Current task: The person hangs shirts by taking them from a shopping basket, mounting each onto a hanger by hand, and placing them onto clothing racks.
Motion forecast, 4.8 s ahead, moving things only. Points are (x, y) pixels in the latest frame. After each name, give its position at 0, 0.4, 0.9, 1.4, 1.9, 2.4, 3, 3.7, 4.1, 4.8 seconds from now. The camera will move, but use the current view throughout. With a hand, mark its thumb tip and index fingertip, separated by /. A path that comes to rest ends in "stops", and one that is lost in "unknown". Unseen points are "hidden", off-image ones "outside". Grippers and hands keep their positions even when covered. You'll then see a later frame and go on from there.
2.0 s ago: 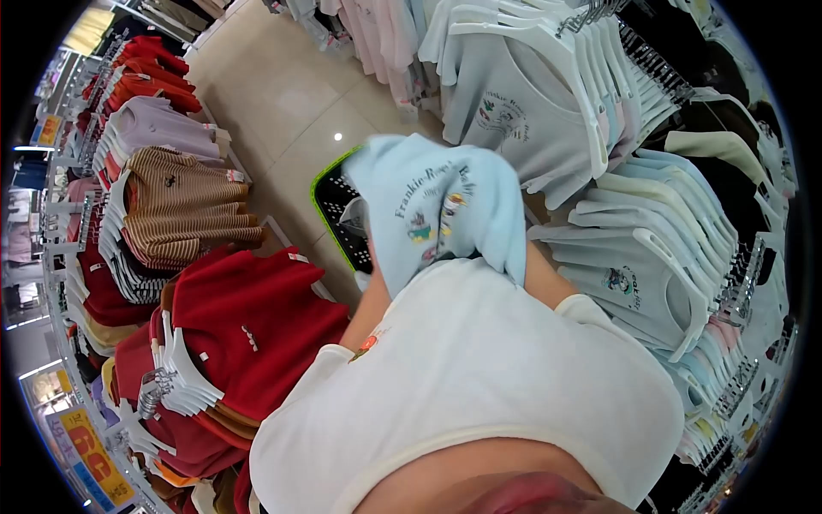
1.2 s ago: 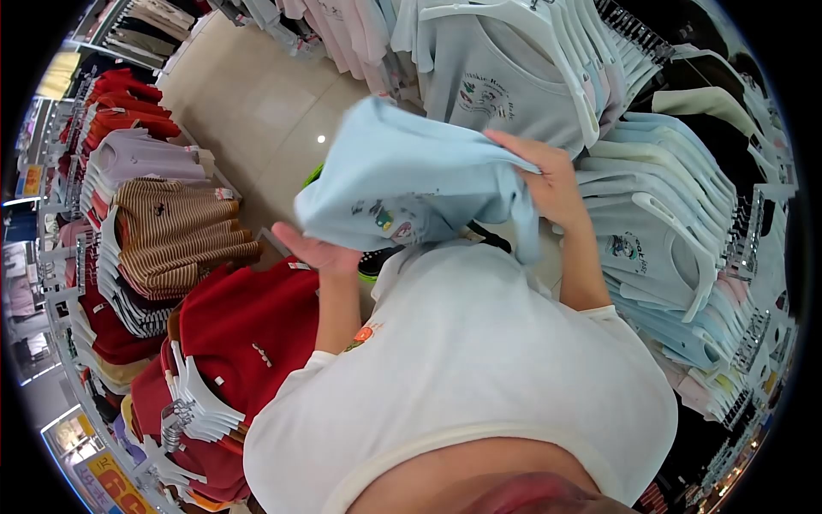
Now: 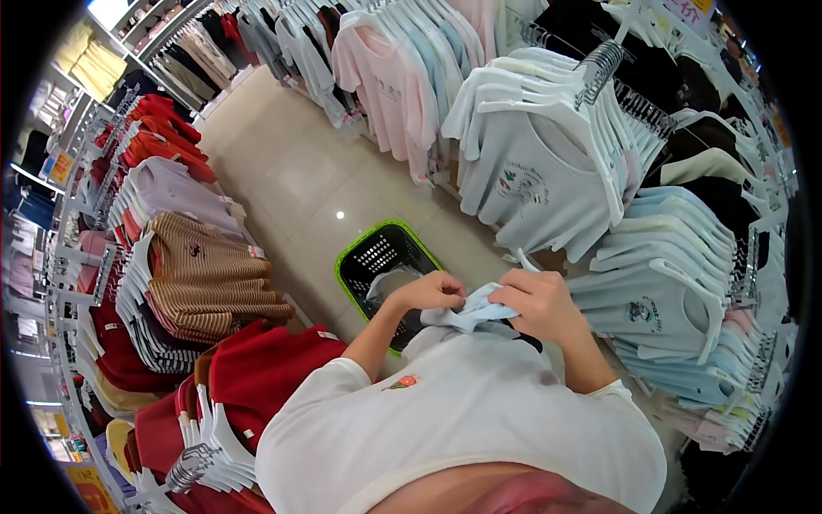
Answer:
light blue printed T-shirt: (478, 308) (475, 290) (449, 257) (422, 227) (420, 258) (413, 249) (472, 270) (481, 278) (472, 282) (433, 287)
white plastic hanger: (565, 118) (565, 118) (565, 118) (555, 109) (522, 237) (523, 283) (529, 277) (525, 263) (533, 291) (460, 253)
left hand: (460, 304)/(462, 304) (445, 288)/(449, 279) (432, 220)/(423, 214) (420, 220)/(403, 214) (394, 212)/(380, 205) (410, 236)/(401, 218) (512, 277)/(521, 246) (504, 280)/(501, 262) (501, 301)/(509, 279) (432, 281)/(426, 264)
right hand: (509, 304)/(502, 300) (534, 287)/(537, 287) (596, 196)/(608, 170) (588, 167)/(591, 151) (561, 288)/(564, 265) (574, 320)/(574, 301) (551, 298)/(552, 283) (551, 278)/(542, 267) (528, 251)/(518, 238) (519, 241)/(514, 233)

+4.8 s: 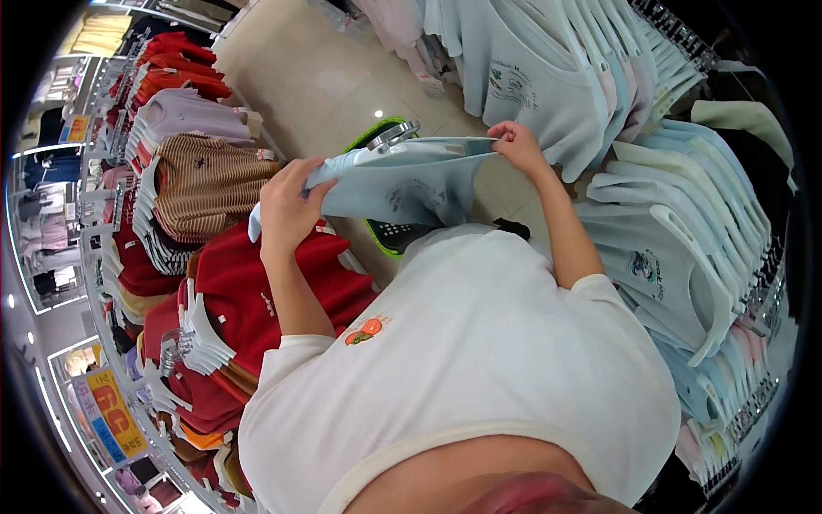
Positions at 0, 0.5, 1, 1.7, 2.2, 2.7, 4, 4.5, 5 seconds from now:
light blue printed T-shirt: (405, 186) (416, 166) (436, 149) (515, 120) (530, 103) stops
white plastic hanger: (379, 152) (406, 138) (433, 126) outside (516, 7) (516, 7) hidden hidden hidden
black shopping basket with green rim: (396, 206) (396, 206) (396, 206) (396, 206) (396, 206) (379, 181) (402, 192) (407, 207) (412, 220)
left hand: (330, 180)/(321, 163) (347, 162)/(339, 145) (376, 144)/(372, 122) (381, 154)/(380, 133) (384, 192)/(385, 170) (407, 224)/(406, 212) (427, 247)/(421, 231) (437, 256)/(431, 244) (437, 279)/(432, 262)
right hand: (493, 145)/(490, 136) (488, 159)/(480, 131) (501, 157)/(509, 134) (592, 79)/(612, 76) (566, 99)/(601, 73) (524, 325)/(527, 325) (538, 380)/(542, 375) (547, 381)/(549, 376) (570, 347)/(572, 341)

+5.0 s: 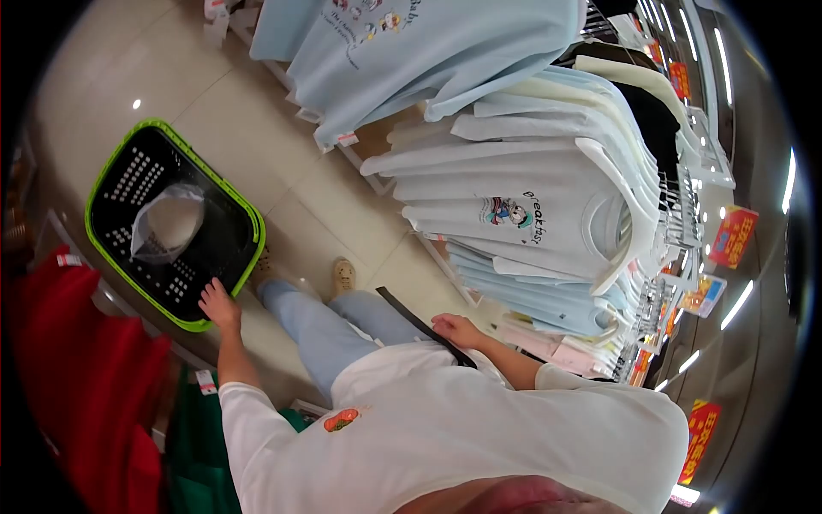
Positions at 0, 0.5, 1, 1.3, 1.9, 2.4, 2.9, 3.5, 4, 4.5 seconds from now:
black shopping basket with green rim: (175, 225) (215, 247) (275, 292) stops
cream Breakfast T-shirt: (173, 221) (173, 221) (173, 221) (173, 221) (267, 286) (254, 287) (312, 352) (447, 375) (516, 324) (503, 351)
left hand: (227, 301)/(214, 279) (281, 306)/(276, 297) (343, 356)/(335, 344) (353, 341)/(342, 334) (270, 285)/(254, 290) (249, 279)/(239, 283) (341, 384)/(332, 373) (525, 457)/(519, 432) (555, 411)/(537, 400) (560, 391)/(560, 380)
right hand: (436, 329)/(433, 321) (477, 308)/(472, 303) (468, 320)/(462, 314) (465, 335)/(460, 328) (421, 357)/(422, 328) (420, 351)/(422, 322) (417, 362)/(421, 330) (527, 394)/(505, 394) (563, 396)/(566, 383) (588, 369)/(595, 362)

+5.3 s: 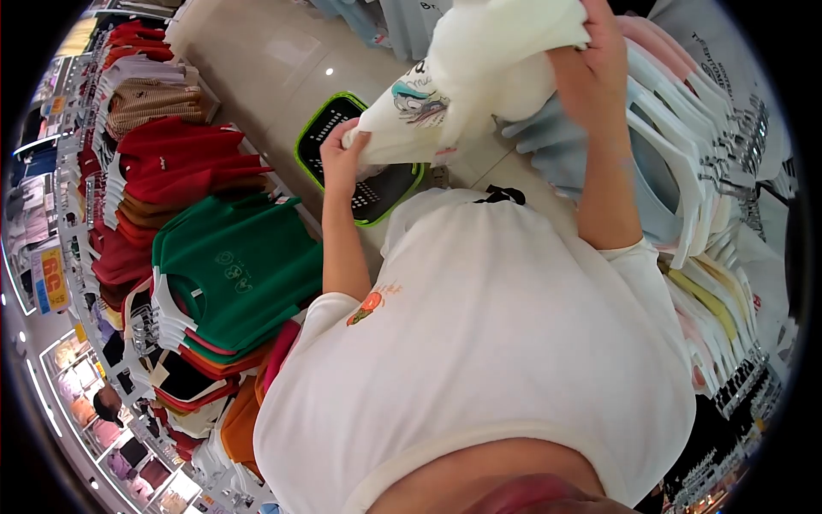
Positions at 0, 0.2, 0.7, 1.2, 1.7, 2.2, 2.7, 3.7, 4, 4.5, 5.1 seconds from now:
cream Breakfast T-shirt: (469, 84) (442, 70) (396, 147) (346, 177) (352, 174) (415, 159) (403, 172) (340, 88) (338, 90) (354, 99) (374, 106)
left hand: (368, 131)/(363, 121) (327, 120)/(322, 107) (217, 214)/(211, 196) (264, 207)/(262, 199) (261, 214)/(260, 203) (413, 183)/(395, 165) (425, 226)/(414, 222) (321, 77)/(328, 64) (347, 86)/(352, 73) (384, 110)/(364, 79) (303, 94)/(306, 90)
right hand: (529, 21)/outside (533, 12)/outside (548, 73)/(537, 55) (433, 154)/(404, 123) (382, 130)/(377, 127) (409, 139)/(407, 116) (418, 164)/(421, 156) (383, 96)/(380, 86) (365, 78)/(363, 71) (374, 100)/(359, 96) (456, 84)/(445, 79)

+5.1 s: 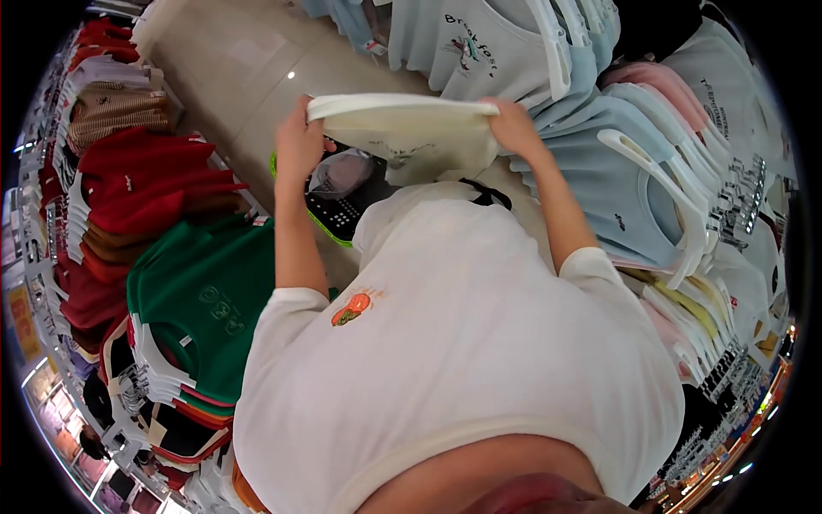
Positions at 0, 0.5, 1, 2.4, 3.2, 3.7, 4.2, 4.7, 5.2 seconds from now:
cream Breakfast T-shirt: (408, 135) (420, 139) (426, 152) (317, 148) (260, 163) (359, 172) (340, 175) (340, 163) (356, 153)
white plastic hanger: (550, 45) (550, 45) (550, 45) (420, 78) (417, 129) (399, 150) (356, 143) (344, 143) (348, 129)
left hand: (320, 112)/(323, 108) (339, 216)/(339, 210) (303, 158)/(298, 147) (258, 118)/(248, 135) (349, 161)/(319, 170) (336, 173)/(329, 151) (291, 174)/(286, 154) (265, 192)/(256, 179) (272, 181)/(263, 167)
right hand: (489, 114)/(474, 106) (510, 199)/(500, 200) (524, 171)/(509, 163) (466, 141)/(472, 128) (439, 166)/(439, 157) (446, 175)/(452, 163) (465, 148)/(444, 123) (459, 117)/(453, 109) (457, 111)/(447, 101)

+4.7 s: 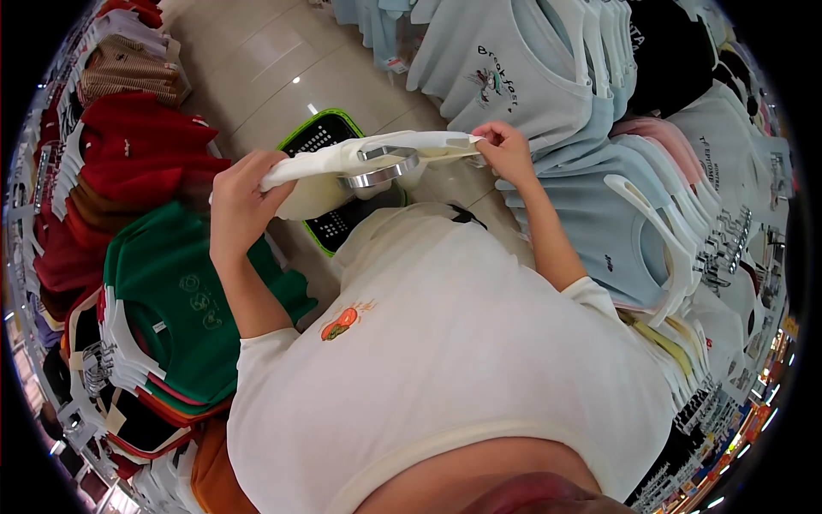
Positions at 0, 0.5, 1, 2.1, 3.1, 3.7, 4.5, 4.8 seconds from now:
cream Breakfast T-shirt: (366, 167) (388, 159) (411, 156) (438, 150) (517, 79) (511, 86) (504, 77) (506, 72)
white plastic hanger: (372, 148) (382, 134) (400, 143) (466, 100) (569, 6) (557, 20) (565, 8) (561, 2)
left hand: (291, 178)/(286, 162) (300, 169)/(294, 152) (318, 170)/(315, 149) (338, 150)/(325, 107) (383, 175)/(377, 147) (386, 177)/(381, 150) (387, 178)/(385, 152) unknown
right hand: (480, 145)/(475, 136) (484, 138)/(476, 127) (494, 163)/(491, 131) (521, 153)/(534, 146) (587, 67)/(600, 73) (577, 82)/(591, 84) (578, 76)/(587, 81) (574, 67)/(581, 71)

